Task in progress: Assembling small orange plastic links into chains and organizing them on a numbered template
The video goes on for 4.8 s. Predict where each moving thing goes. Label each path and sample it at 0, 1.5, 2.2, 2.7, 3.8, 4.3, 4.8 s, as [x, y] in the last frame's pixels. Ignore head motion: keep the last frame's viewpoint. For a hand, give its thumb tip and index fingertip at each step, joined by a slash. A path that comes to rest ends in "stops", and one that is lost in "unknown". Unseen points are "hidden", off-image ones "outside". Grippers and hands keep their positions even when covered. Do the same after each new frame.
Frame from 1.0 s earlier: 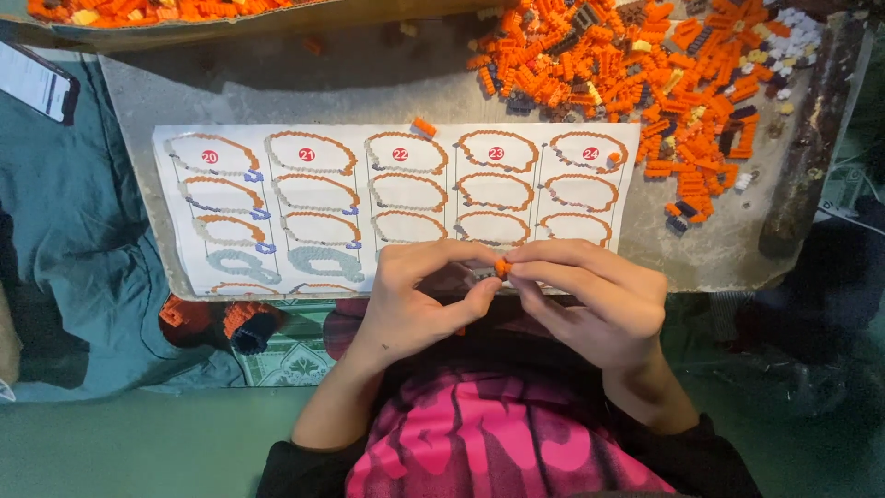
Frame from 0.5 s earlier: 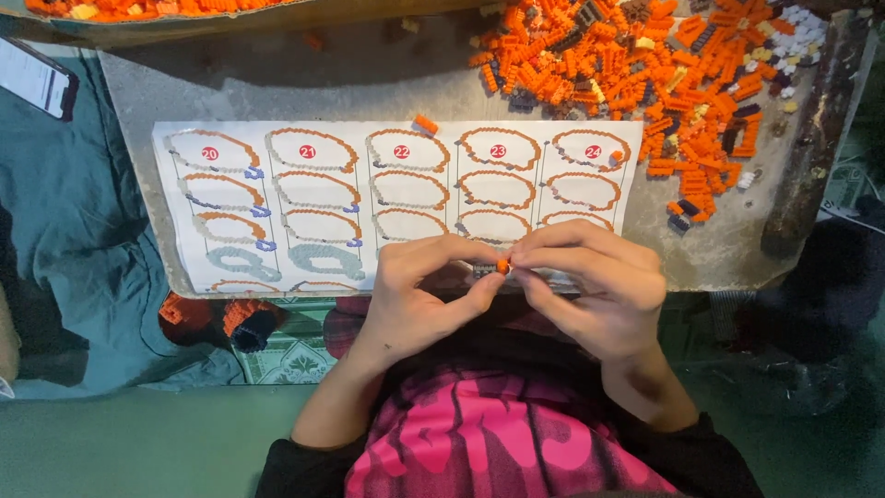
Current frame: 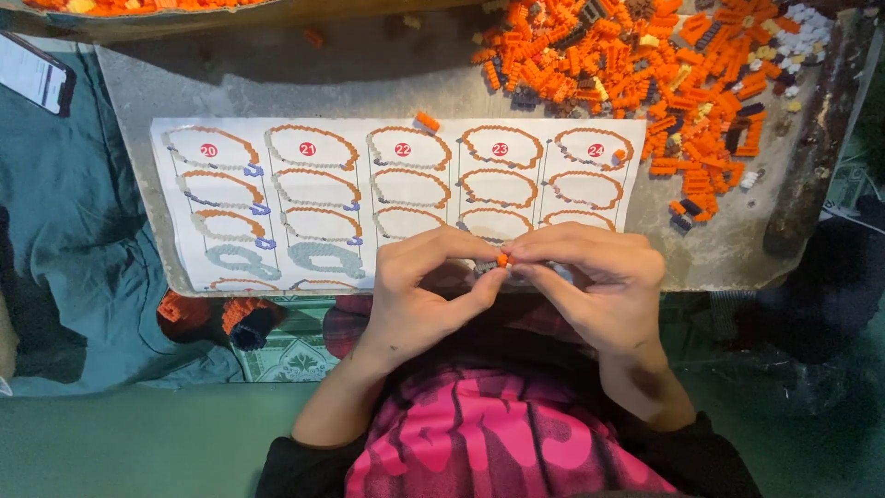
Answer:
chain of orange bricks: [498, 263] [495, 267] [488, 271] [489, 271] [488, 276] [487, 273] [438, 296]
left hand: [505, 271]/[501, 255] [507, 269]/[504, 258] [507, 269]/[503, 255] [509, 270]/[505, 256] [508, 276]/[505, 262] [492, 277]/[490, 266] [431, 260]/[421, 244]
right hand: [516, 260]/[517, 258] [516, 265]/[516, 261] [520, 264]/[519, 258] [519, 264]/[518, 259] [518, 260]/[518, 259] [521, 270]/[519, 268] [537, 183]/[525, 164]

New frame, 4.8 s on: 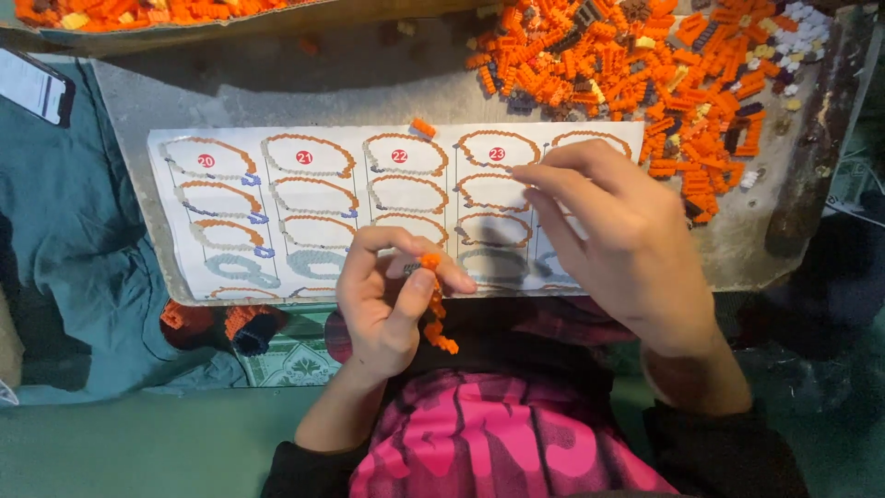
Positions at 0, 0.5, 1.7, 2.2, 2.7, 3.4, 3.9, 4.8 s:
chain of orange bricks: [436, 303] [426, 244] [458, 268] stops
small orange brick: [423, 127] [419, 126] [490, 206] [475, 210] [471, 211] [470, 212] [471, 209] [484, 208]
left hand: [428, 267]/[418, 251] [419, 198]/[417, 191] [469, 242]/[466, 232] stops
right hand: [532, 188]/[520, 170] [435, 138]/[445, 124] [514, 209]/[502, 205] [492, 214]/[489, 208] [486, 213]/[482, 208] [493, 215]/[480, 208] [497, 213]/[478, 207] [673, 185]/[665, 203]

